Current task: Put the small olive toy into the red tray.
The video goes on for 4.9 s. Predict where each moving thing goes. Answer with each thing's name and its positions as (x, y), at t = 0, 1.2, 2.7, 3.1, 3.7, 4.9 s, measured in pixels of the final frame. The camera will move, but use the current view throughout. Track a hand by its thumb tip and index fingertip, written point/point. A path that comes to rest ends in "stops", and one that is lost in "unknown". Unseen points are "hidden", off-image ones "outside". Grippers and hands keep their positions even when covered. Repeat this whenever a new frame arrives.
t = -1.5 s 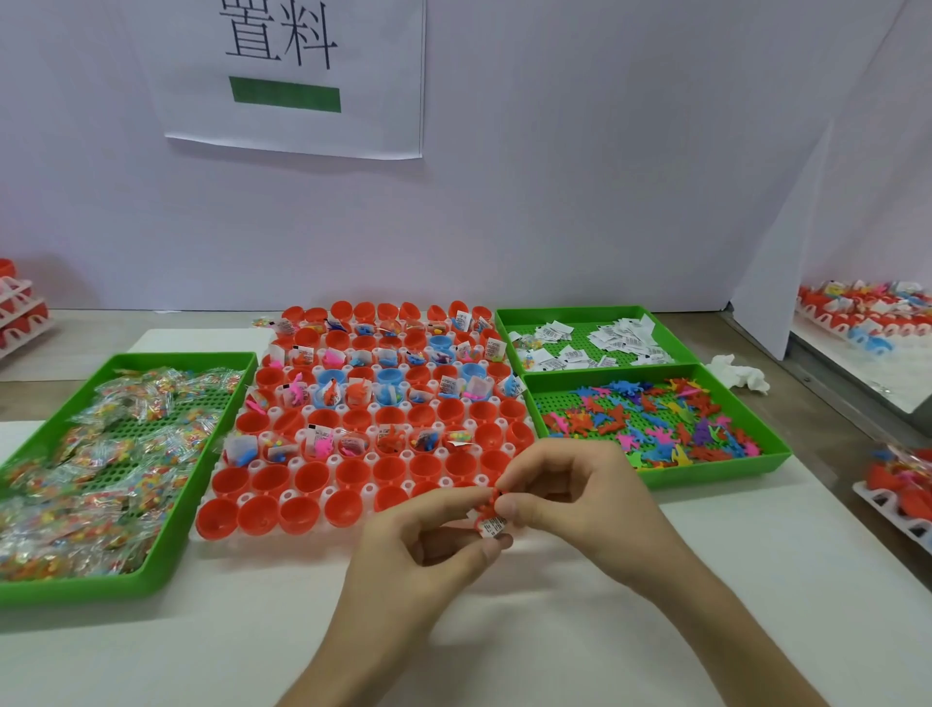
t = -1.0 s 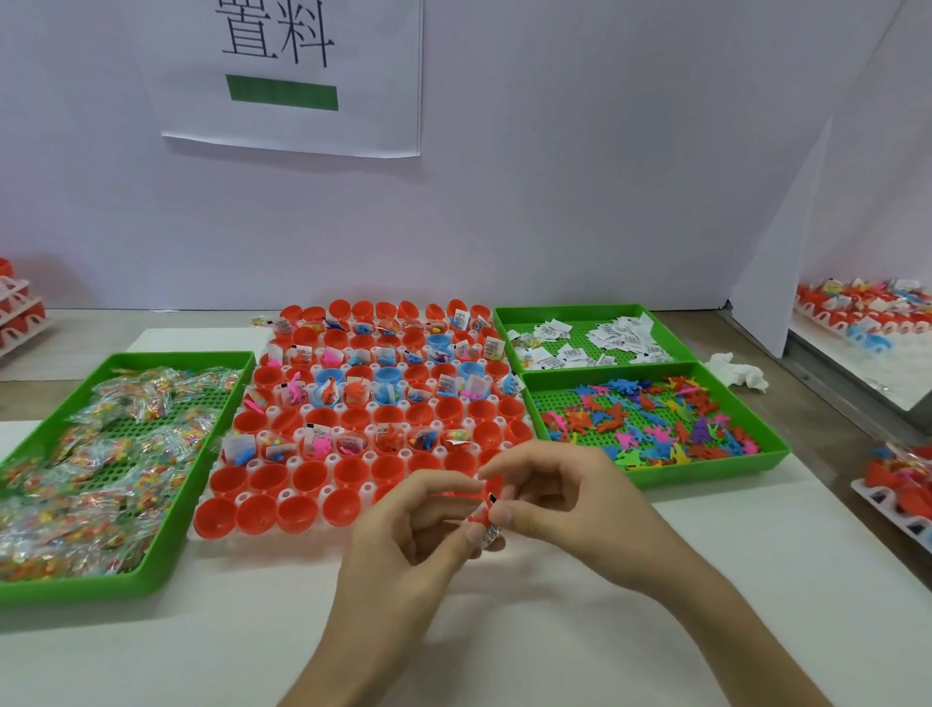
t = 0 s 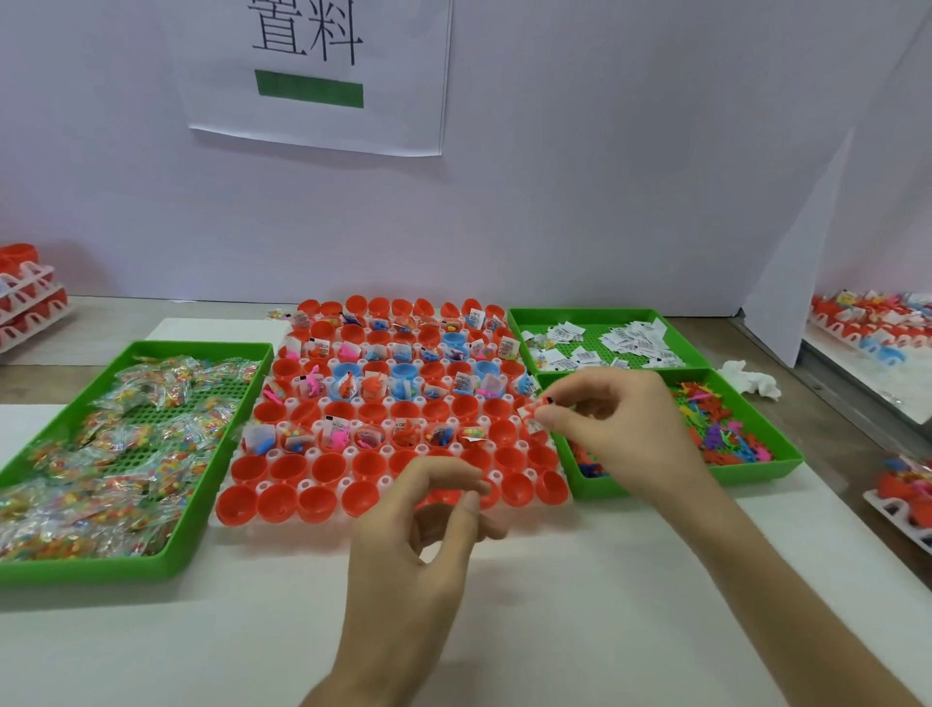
red toy bundled with packet and label: (533, 414) (497, 426) (506, 429) stops
clear candy packet: hidden hidden (131, 460) (250, 492) (530, 567) (489, 499)
white paper label: hidden hidden hidden hidden (595, 340) (489, 493)
left hand: (475, 495)/(489, 486) (452, 491)/(464, 469) (152, 471)/(149, 449) (233, 392)/(229, 379) (545, 568)/(540, 556) (483, 513)/(496, 479)
right hand: (531, 413)/(537, 405) (487, 437)/(494, 421) (585, 346)/(595, 355) (575, 358)/(589, 354) (583, 332)/(595, 334) (548, 443)/(557, 434)

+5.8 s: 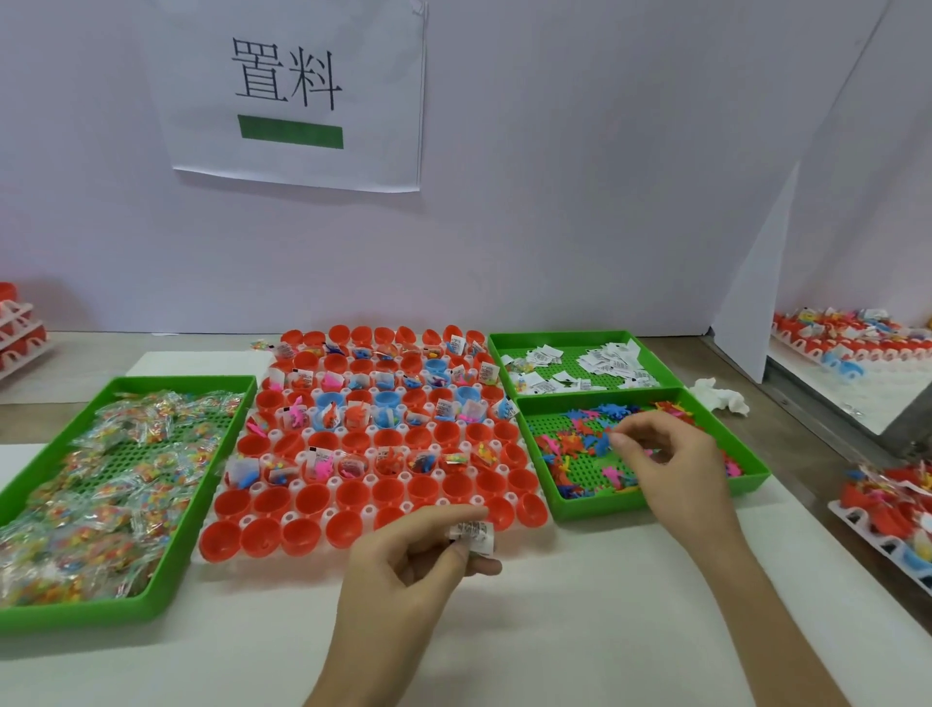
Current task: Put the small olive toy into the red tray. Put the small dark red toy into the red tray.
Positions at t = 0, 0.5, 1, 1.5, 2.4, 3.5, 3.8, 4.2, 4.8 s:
clear candy packet: (470, 542) (466, 535) (462, 534) (459, 529) (457, 529) (494, 470) (551, 444) (519, 449) (513, 452)
white paper label: (473, 536) (467, 529) (463, 528) (461, 523) (454, 523) (492, 470) (549, 443) (518, 449) hidden
small blue toy: hidden hidden hidden hidden (467, 530) (499, 468) (554, 442) (522, 448) hidden
left hand: (453, 545)/(494, 518) (451, 538)/(487, 499) (447, 537)/(485, 499) (444, 535)/(481, 497) (465, 543)/(476, 499) (449, 515)/(456, 517) (464, 541)/(480, 536) stops
right hand: (611, 440)/(611, 442) (590, 472)/(584, 452) (580, 473)/(575, 474) (587, 466)/(570, 452) (471, 515)/(477, 503) (503, 470)/(503, 467) (559, 438)/(558, 433) (515, 441)/(522, 449) (497, 449)/(510, 439)

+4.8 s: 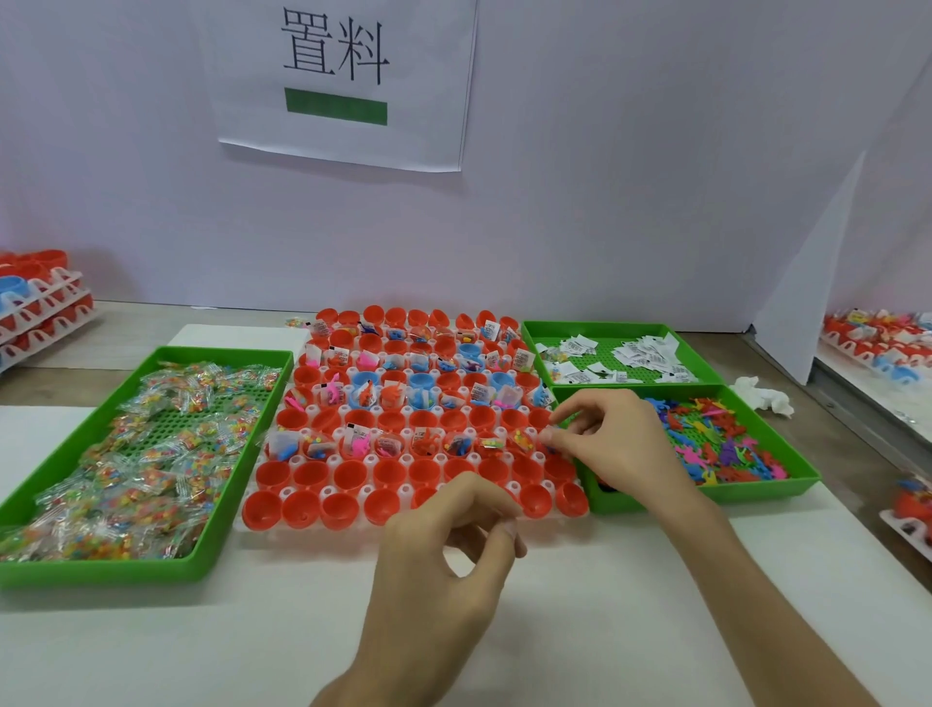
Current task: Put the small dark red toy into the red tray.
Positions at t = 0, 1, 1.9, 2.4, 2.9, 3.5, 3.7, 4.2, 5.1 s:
clear candy packet: hidden hidden hidden hidden hidden hidden hidden (168, 454) (398, 440)
left hand: (508, 523)/(528, 525) (503, 518)/(518, 519) (505, 520)/(521, 523) (505, 524)/(523, 524) (508, 529)/(523, 530) (500, 524)/(517, 522) (443, 460)/(449, 457) (199, 451)/(184, 432) (390, 428)/(397, 426)
right hand: (533, 436)/(547, 427) (568, 429)/(571, 419) (539, 426)/(540, 433) (538, 424)/(539, 433) (543, 432)/(530, 421) (578, 402)/(570, 404) (633, 379)/(618, 385) (649, 378)/(629, 378) (640, 386)/(623, 389)

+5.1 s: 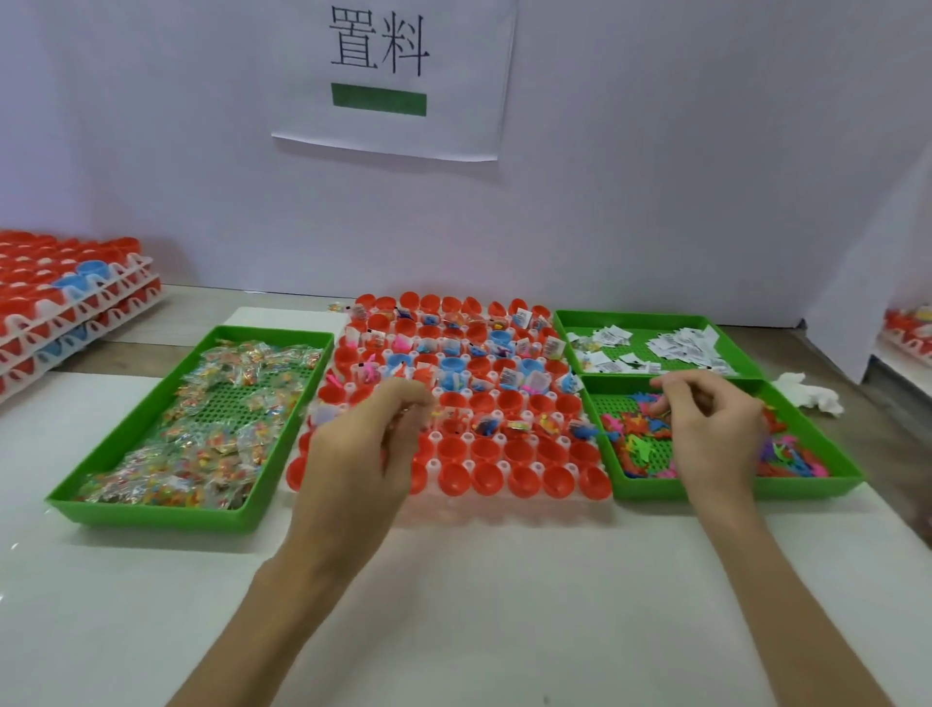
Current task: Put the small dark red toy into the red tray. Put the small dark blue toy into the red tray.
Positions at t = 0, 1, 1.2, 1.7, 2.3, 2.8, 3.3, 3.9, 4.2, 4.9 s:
clear candy packet: (427, 414) hidden hidden hidden hidden (532, 483) (515, 472) (504, 476) (516, 490) (519, 492)
white paper label: hidden hidden hidden (606, 358) (637, 354) (582, 408) (514, 453) (509, 470) (523, 485) (524, 488)
left hand: (419, 402)/(425, 401) (576, 586)/(593, 571) (564, 577)/(585, 572) (573, 590)/(591, 573) (570, 555)/(583, 544) (532, 465)/(535, 454) (507, 452)/(524, 425) (503, 468)/(503, 428) (513, 484)/(519, 453) (514, 485)/(512, 470)
right hand: (670, 375)/(652, 378) (645, 350)/(635, 342) (595, 347)/(599, 331) (595, 357)/(603, 359) (635, 356)/(647, 354) (587, 417)/(592, 408) (534, 460)/(524, 451) (672, 398)/(660, 391) (628, 438)/(628, 436) (673, 424)/(674, 424)

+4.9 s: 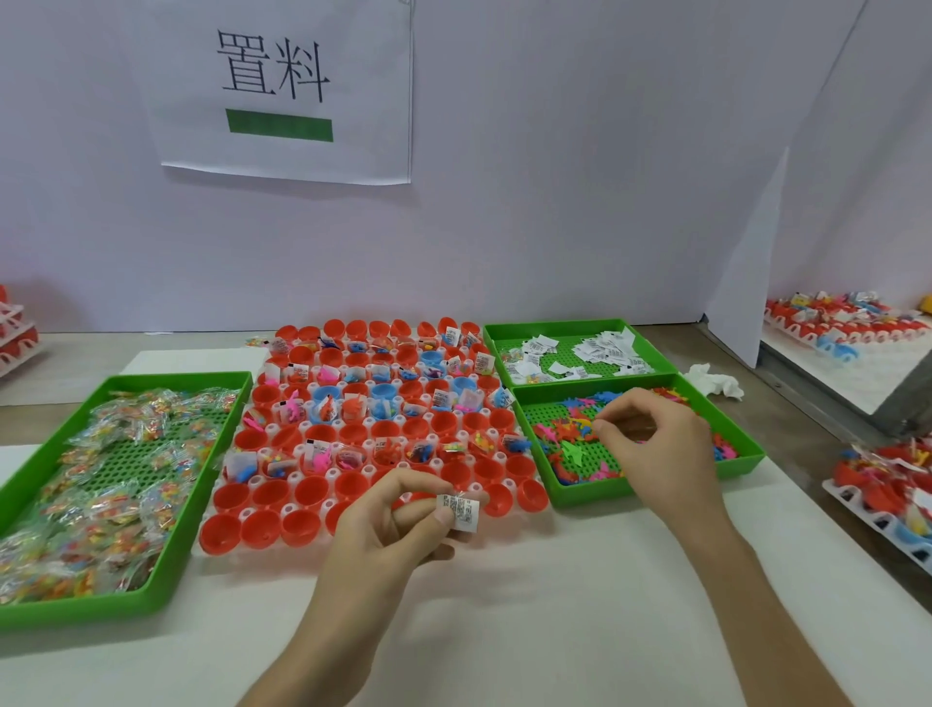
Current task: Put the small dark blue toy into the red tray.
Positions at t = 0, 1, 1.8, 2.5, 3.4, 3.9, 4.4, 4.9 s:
clear candy packet: (456, 519) (445, 501) (435, 491) (439, 483) (281, 461) hidden hidden hidden
white paper label: (460, 513) (449, 499) (441, 493) (443, 487) (281, 461) hidden hidden hidden
small orange toy: hidden (449, 479) (450, 473) (455, 464) (303, 438) hidden hidden hidden
left hand: (450, 512)/(448, 497) (441, 499)/(435, 460) (430, 495)/(430, 483) (441, 492)/(436, 487) (491, 558)/(496, 558) unknown
right hand: (599, 427)/(599, 428) (466, 483)/(468, 477) (442, 501)/(445, 462) (443, 487)/(444, 451) (284, 455)/(283, 451) unknown

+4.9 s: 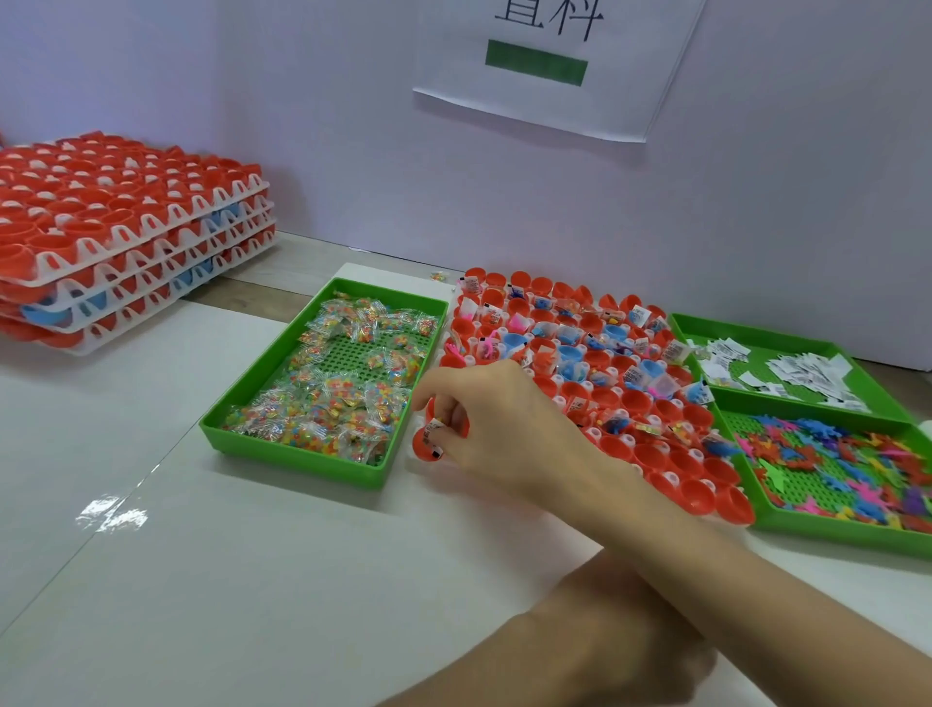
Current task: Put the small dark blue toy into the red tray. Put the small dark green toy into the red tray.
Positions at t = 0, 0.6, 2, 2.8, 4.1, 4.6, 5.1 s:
white paper label: hidden hidden (439, 419) (430, 428) (440, 437) (429, 436) (426, 433)

